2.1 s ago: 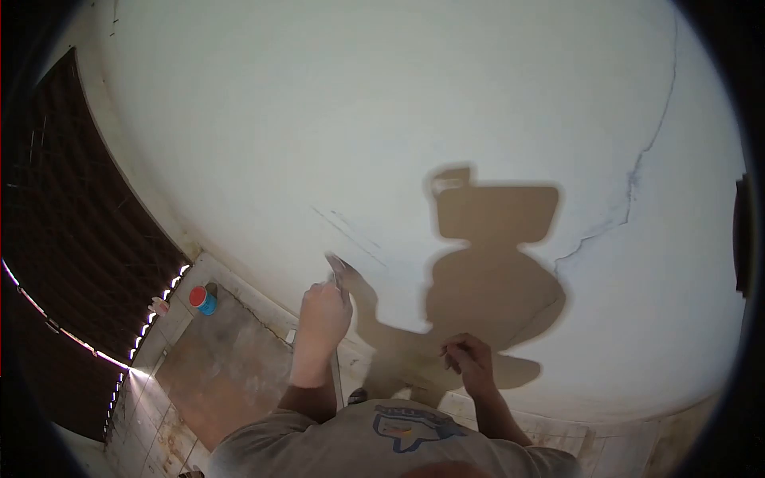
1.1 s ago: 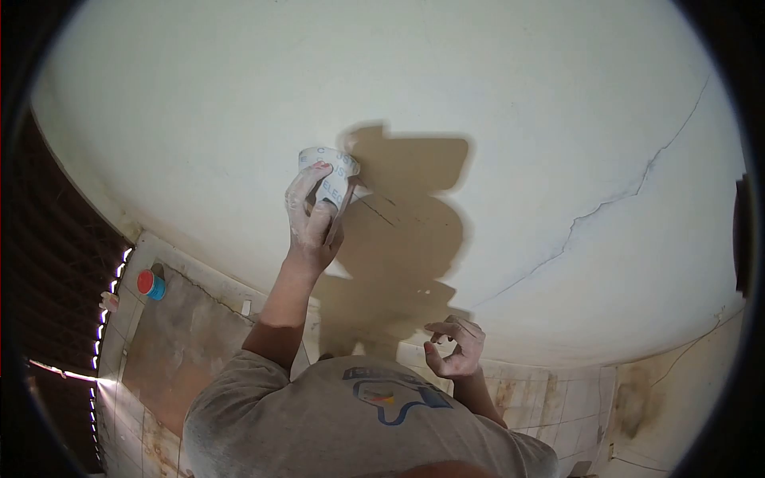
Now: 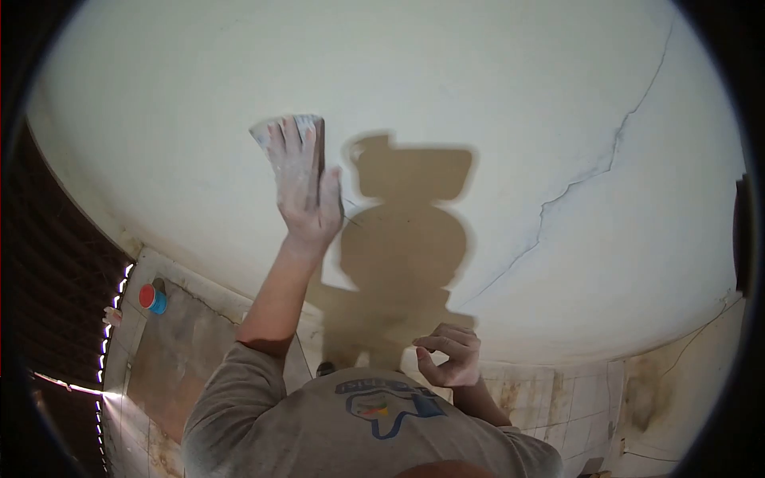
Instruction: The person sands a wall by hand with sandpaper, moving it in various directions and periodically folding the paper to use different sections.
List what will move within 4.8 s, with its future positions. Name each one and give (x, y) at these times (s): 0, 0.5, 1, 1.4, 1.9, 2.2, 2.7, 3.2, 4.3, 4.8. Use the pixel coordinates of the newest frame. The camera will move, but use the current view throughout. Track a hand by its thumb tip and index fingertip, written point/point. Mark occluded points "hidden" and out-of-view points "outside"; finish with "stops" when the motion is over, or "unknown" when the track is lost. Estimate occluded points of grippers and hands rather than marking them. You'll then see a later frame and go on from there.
folded sandpaper: (295, 140) (211, 157) (301, 176) (319, 207) (316, 203) (238, 167) (323, 184) (334, 192) (320, 204) (333, 192)
left hand: (324, 166)/(315, 127) (250, 164)/(231, 140) (328, 196)/(308, 159) (336, 228)/(333, 197) (330, 228)/(328, 195) (266, 173)/(245, 143) (355, 210)/(334, 167) (364, 213)/(350, 175) (348, 223)/(322, 189) (359, 223)/(339, 180)
right hand: (426, 346)/(422, 343) (439, 346)/(437, 347) (439, 342)/(437, 348) (438, 335)/(428, 342) (418, 340)/(410, 346) (406, 341)/(397, 347) (402, 348)/(396, 356) (441, 337)/(432, 346) (422, 339)/(423, 342) (427, 322)/(439, 296)

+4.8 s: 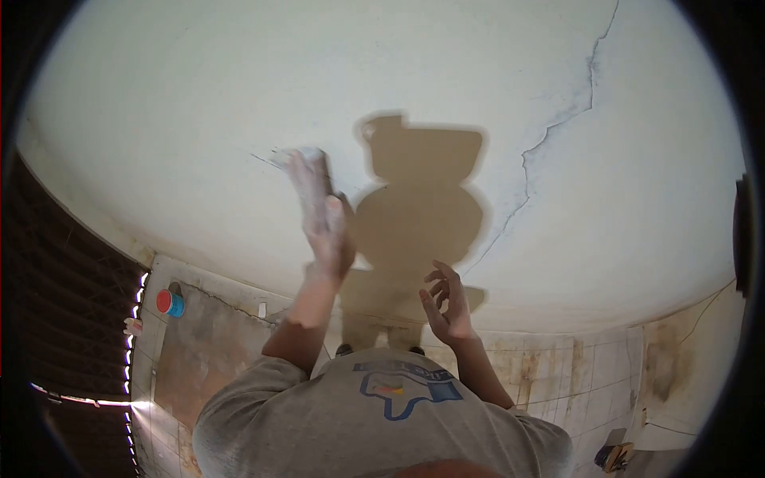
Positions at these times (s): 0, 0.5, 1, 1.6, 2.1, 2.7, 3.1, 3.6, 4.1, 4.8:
folded sandpaper: (306, 168) (259, 167) (280, 155) (288, 153) (283, 121) (213, 117) (256, 224) (298, 193) (255, 149) (277, 152)
left hand: (335, 194)/(311, 156) (291, 183)/(267, 151) (320, 182)/(293, 144) (320, 176)/(306, 137) (317, 149)/(303, 108) (235, 145)/(222, 105) (267, 230)/(263, 208) (309, 211)/(307, 181) (285, 175)/(265, 142) (319, 167)/(282, 136)
right hand: (424, 292)/(435, 264) (417, 295)/(422, 268) (416, 296)/(414, 279) (417, 297)/(411, 283) (431, 283)/(426, 273) (387, 295)/(390, 289) (364, 310)/(371, 309) (367, 297)/(377, 301) (395, 296)/(405, 299) (414, 287)/(422, 289)

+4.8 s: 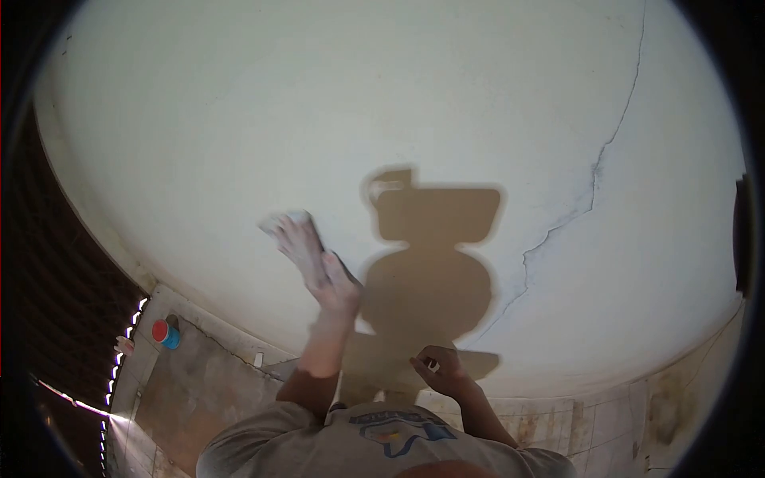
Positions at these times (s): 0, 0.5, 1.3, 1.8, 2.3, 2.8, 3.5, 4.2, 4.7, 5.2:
folded sandpaper: (294, 233) (247, 229) (311, 252) (254, 232) (287, 255) (324, 273) (267, 235) (272, 230) (224, 197) (268, 201)
left hand: (333, 252)/(300, 217) (279, 238)/(247, 208) (334, 283)/(321, 247) (286, 242)/(261, 211) (311, 276)/(297, 244) (342, 297)/(336, 266) (291, 255)/(274, 213) (297, 259)/(281, 219) (260, 219)/(236, 184) (310, 237)/(290, 198)
right hand: (414, 362)/(420, 364) (405, 363)/(411, 366) (393, 377)/(400, 380) (401, 381)/(408, 384) (425, 366)/(431, 372) (430, 360)/(431, 367) (380, 415)/(385, 416) (373, 424)/(379, 421) (376, 366)/(376, 354) (408, 365)/(405, 361)

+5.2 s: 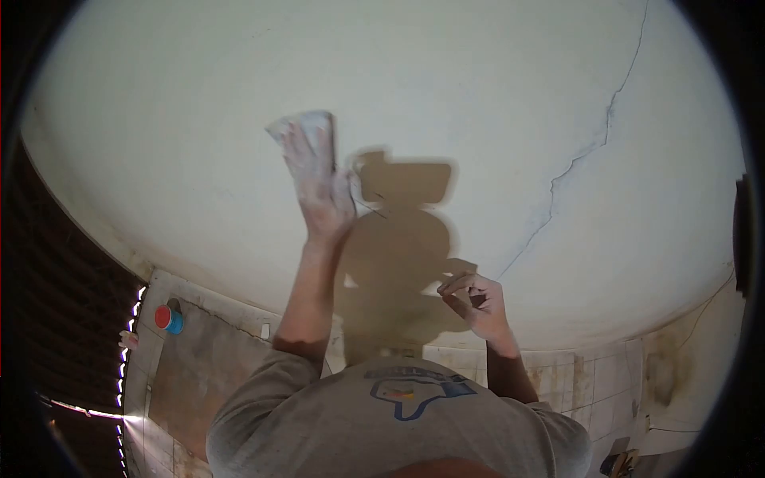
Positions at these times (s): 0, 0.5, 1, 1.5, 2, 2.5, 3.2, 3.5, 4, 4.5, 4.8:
folded sandpaper: (306, 137) (320, 165) (331, 160) (334, 161) (319, 157) (350, 239) (358, 236) (356, 233) (331, 176) (343, 174) (369, 162)
left hand: (350, 173)/(331, 133) (357, 190)/(336, 154) (358, 189)/(348, 152) (379, 188)/(351, 151) (369, 179)/(332, 145) (376, 259)/(370, 228) (385, 263)/(367, 223) (379, 258)/(362, 221) (359, 215)/(349, 175) (355, 212)/(349, 166) (393, 195)/(383, 152)
right hand: (446, 301)/(445, 296) (461, 299)/(463, 298) (477, 308)/(477, 306) (505, 297)/(507, 301) (488, 295)/(490, 297) (446, 309)/(447, 308) (433, 344)/(434, 343) (439, 339)/(441, 337) (449, 330)/(453, 329) (455, 322)/(460, 322) (460, 316)/(467, 315)

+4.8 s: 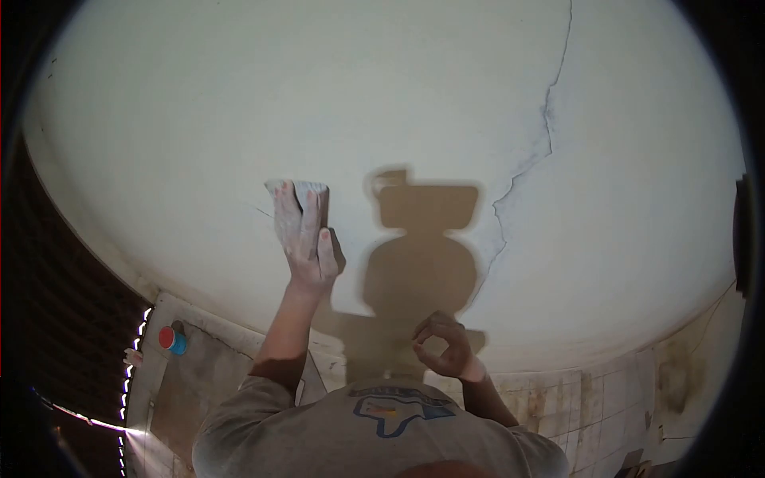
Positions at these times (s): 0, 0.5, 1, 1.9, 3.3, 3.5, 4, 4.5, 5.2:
folded sandpaper: (301, 202) (308, 243) (315, 240) (323, 218) (350, 213) (322, 209) (275, 195) (299, 191) (243, 172)
left hand: (327, 231)/(313, 192) (328, 258)/(314, 226) (325, 273)/(315, 239) (341, 247)/(343, 217) (368, 237)/(372, 203) (341, 235)/(342, 204) (310, 219)/(295, 183) (323, 227)/(321, 193) (272, 201)/(257, 158)
right hand: (417, 346)/(422, 345) (422, 347)/(428, 345) (396, 351)/(399, 342) (390, 361)/(390, 350) (408, 356)/(408, 354) (404, 355)/(404, 354) (380, 352)/(381, 350) (429, 326)/(430, 322) (411, 328)/(411, 323)

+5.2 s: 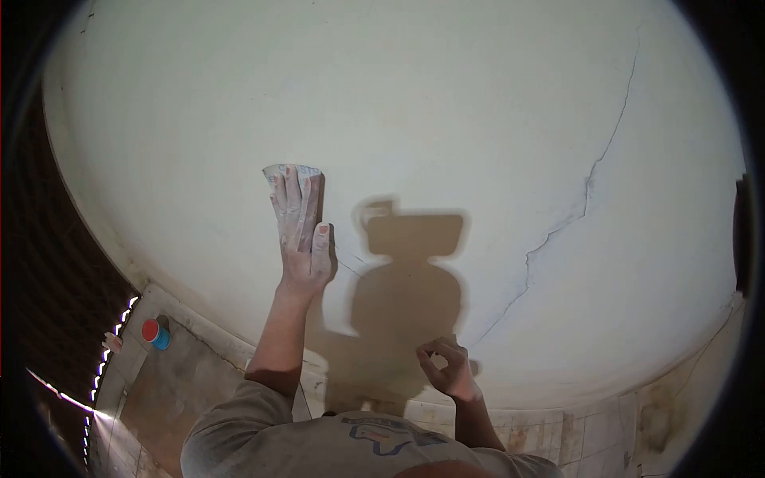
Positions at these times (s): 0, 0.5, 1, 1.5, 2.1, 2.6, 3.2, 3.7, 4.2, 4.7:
folded sandpaper: (295, 188) (308, 207) (311, 209) (327, 272) (327, 289) (315, 258) (321, 323) (267, 318) (229, 302) (254, 255)
left hand: (322, 223)/(311, 176) (333, 238)/(321, 196) (335, 238)/(326, 196) (345, 289)/(336, 262) (342, 312)/(337, 284) (330, 283)/(327, 253) (326, 338)/(325, 314) (275, 335)/(271, 322) (233, 312)/(224, 288) (267, 266)/(252, 244)
right hand: (425, 359)/(425, 354) (425, 359)/(425, 357) (421, 361)/(421, 359) (417, 366)/(416, 365) (403, 368)/(403, 367) (401, 368)/(401, 367) (386, 386)/(387, 385) (384, 384)/(385, 382) (376, 373)/(378, 373) (332, 369)/(334, 370)

